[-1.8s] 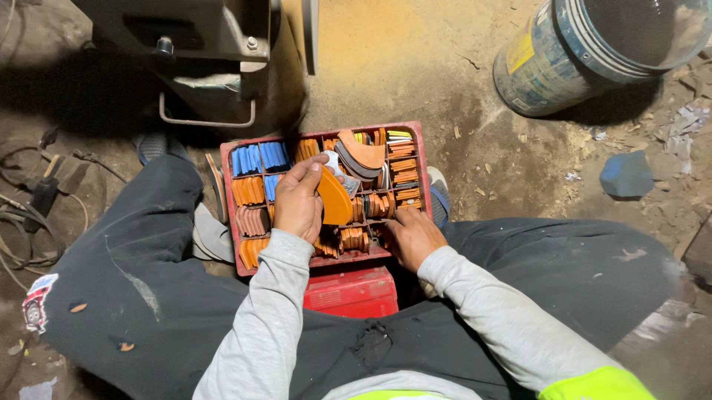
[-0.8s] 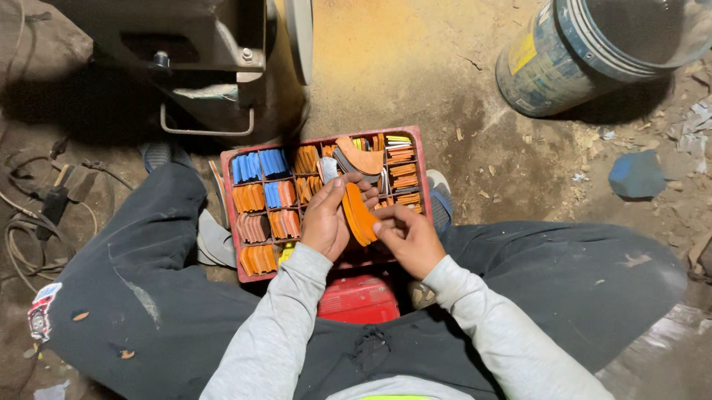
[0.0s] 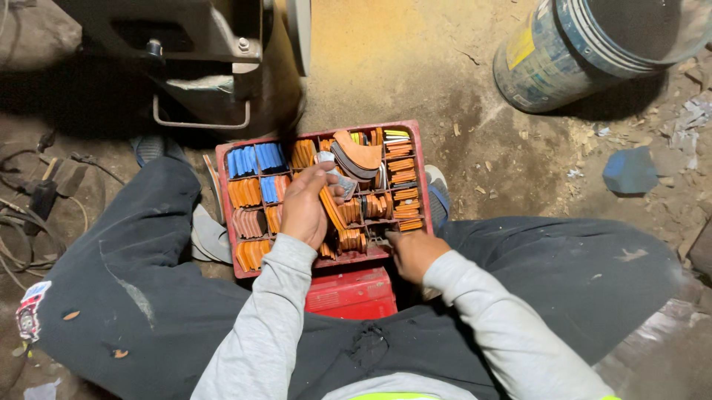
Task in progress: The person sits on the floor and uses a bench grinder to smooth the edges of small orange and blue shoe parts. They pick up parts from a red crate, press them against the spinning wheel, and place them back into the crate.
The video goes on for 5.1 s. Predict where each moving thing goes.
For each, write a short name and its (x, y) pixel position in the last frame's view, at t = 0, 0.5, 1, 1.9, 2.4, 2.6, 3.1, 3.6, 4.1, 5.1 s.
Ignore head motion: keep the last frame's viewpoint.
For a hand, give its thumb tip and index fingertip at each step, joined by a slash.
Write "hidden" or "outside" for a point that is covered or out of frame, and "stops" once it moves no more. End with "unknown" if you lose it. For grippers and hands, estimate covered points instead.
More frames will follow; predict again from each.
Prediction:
stack of orange curved shoe parts: (332, 208) (346, 215) hidden hidden (309, 274) (311, 275) hidden hidden hidden (329, 233)
left hand: (321, 172)/(333, 166) (344, 179)/(354, 174) (382, 213)/(383, 210) (351, 248)/(352, 238) (355, 258)/(358, 238) (357, 259)/(358, 238) (362, 258)/(361, 251) (367, 267)/(366, 255) (362, 253)/(367, 249) (315, 182)/(344, 193)
right hand: (400, 254)/(393, 234) (392, 235)/(395, 237) (391, 248)/(381, 241) (378, 260)/(387, 223) (389, 260)/(385, 234) (386, 256)/(389, 245) (368, 232)/(374, 234) (375, 238)/(378, 238) (417, 241)/(426, 238) (358, 238)/(353, 206)

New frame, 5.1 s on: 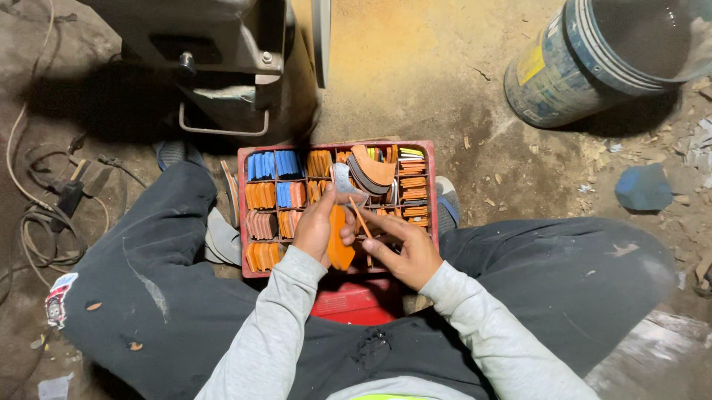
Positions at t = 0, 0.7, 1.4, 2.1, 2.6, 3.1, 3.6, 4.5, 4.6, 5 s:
stack of orange curved shoe parts: (339, 239) (353, 233) (350, 228) (308, 215) (320, 214) (328, 223) (335, 232) (336, 237) (337, 236) (332, 228)
gray-faced stack of curved shoe parts: (346, 186) (346, 186) (346, 186) (346, 186) (342, 177) (350, 206) (346, 219) (349, 218) (350, 218) (357, 215)
left hand: (329, 189)/(356, 201) (344, 196)/(361, 192) (341, 195)/(357, 188) (289, 187)/(298, 179) (303, 185)/(312, 178) (320, 188)/(330, 182) (335, 195)/(344, 188) (339, 198)/(343, 193) (338, 196)/(343, 191) (324, 189)/(344, 185)
right hand: (368, 244)/(364, 213) (364, 248)/(365, 230) (362, 248)/(366, 219) (354, 218)/(362, 203) (354, 199)/(353, 190) (356, 222)/(358, 202) (355, 245)/(360, 217) (357, 245)/(359, 215) (356, 243)/(360, 214) (369, 236)/(367, 207)

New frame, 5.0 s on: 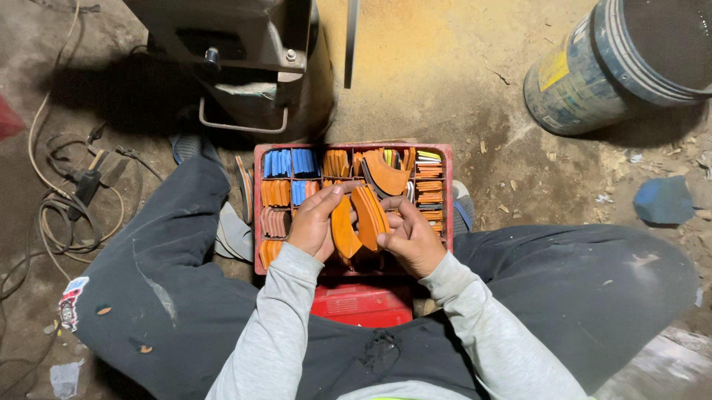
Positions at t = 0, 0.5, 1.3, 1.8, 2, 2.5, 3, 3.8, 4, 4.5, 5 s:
stack of orange curved shoe parts: (344, 229) (337, 226) (346, 236) (357, 236) (352, 234) (352, 234) (353, 235) (356, 227) (356, 223) (373, 212) hidden
left hand: (337, 189)/(357, 186) (331, 185)/(334, 190) (337, 192)/(350, 193) (356, 202)/(361, 190) (350, 198)/(356, 188) (349, 198)/(357, 189) (354, 201)/(358, 192) (346, 192)/(355, 196) (342, 192)/(357, 195) (356, 186)/(367, 181) (351, 180)/(355, 176)
right hand: (381, 239)/(379, 208) (390, 230)/(389, 202) (380, 238)/(381, 209) (369, 244)/(376, 215) (369, 240)/(372, 213) (369, 243)/(372, 216) (370, 245)/(373, 218) (369, 245)/(370, 220) (355, 246)/(366, 220) (369, 235)/(385, 199) (370, 202)/(385, 167)

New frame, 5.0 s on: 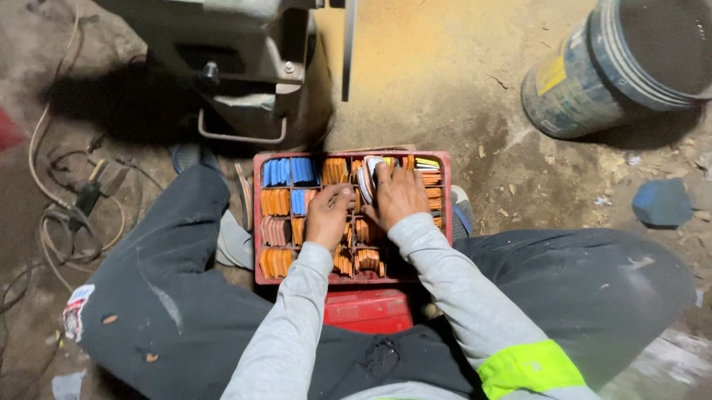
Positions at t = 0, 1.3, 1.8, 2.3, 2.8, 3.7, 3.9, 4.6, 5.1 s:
stack of orange curved shoe parts: hidden (339, 186) (344, 192) (343, 190) (348, 193) (358, 200) stops
single orange curved shoe part: hidden hidden hidden hidden (376, 152) (341, 90) (340, 92) (344, 138) (341, 92)
left hand: (349, 186)/(353, 182) (330, 182)/(329, 173) (328, 180)/(324, 170) (318, 174)/(308, 162) (379, 196)/(367, 153) (344, 123)/(344, 119) (343, 124)/(346, 119) (343, 172)/(330, 143) (346, 126)/(346, 124)
right hand: (369, 207)/(382, 172) (354, 208)/(345, 181) (353, 218)/(356, 185) (359, 208)/(362, 190) (383, 174)/(390, 134) (360, 110)/(348, 69) (360, 111)/(348, 70) (376, 139)/(362, 118) (355, 114)/(348, 75)

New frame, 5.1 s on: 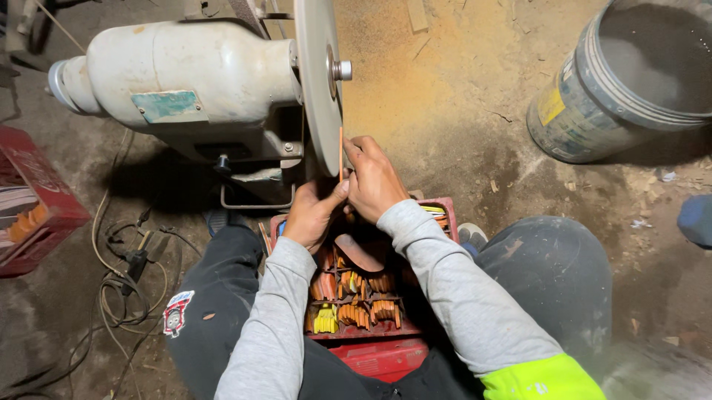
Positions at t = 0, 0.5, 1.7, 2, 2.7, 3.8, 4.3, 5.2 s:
single orange curved shoe part: (340, 154) (340, 166) (341, 161) (342, 193) (341, 159) (364, 211) (346, 163) (344, 184)
left hand: (348, 184)/(350, 180) (347, 196)/(352, 194) (345, 187)/(352, 187) (350, 223)/(355, 212) (348, 190)/(351, 186) (361, 233)/(343, 219) (356, 192)/(360, 189) (358, 210)/(362, 212)
right hand: (355, 172)/(345, 139) (355, 182)/(342, 149) (351, 178)/(344, 146) (366, 206)/(345, 184) (356, 177)/(339, 142) (381, 207)/(372, 187) (370, 170)/(353, 159) (366, 192)/(352, 188)

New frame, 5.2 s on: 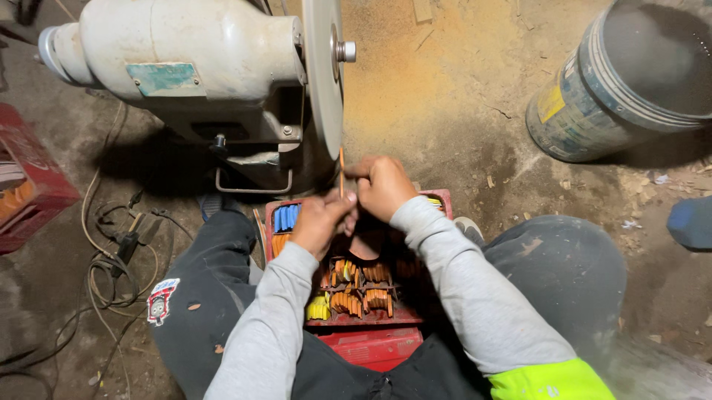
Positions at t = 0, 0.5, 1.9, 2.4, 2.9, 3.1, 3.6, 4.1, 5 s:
single orange curved shoe part: (342, 171) (341, 149) (342, 141) (342, 156) (358, 198) (364, 202) (361, 178) (342, 137) (357, 203)
left hand: (354, 198)/(358, 201) (350, 177)/(354, 179) (350, 171)/(351, 170) (350, 185)/(353, 187) (346, 212)/(339, 192) (355, 213)/(349, 195) (365, 201)/(358, 193) (351, 164)/(350, 172) (348, 215)/(341, 202)
right hand: (363, 181)/(350, 176) (365, 160)/(347, 143) (363, 151)/(347, 136) (359, 166)/(347, 153) (390, 186)/(373, 179) (384, 195)/(375, 187) (391, 161)/(371, 162) (365, 154)/(345, 131) (380, 199)/(371, 189)

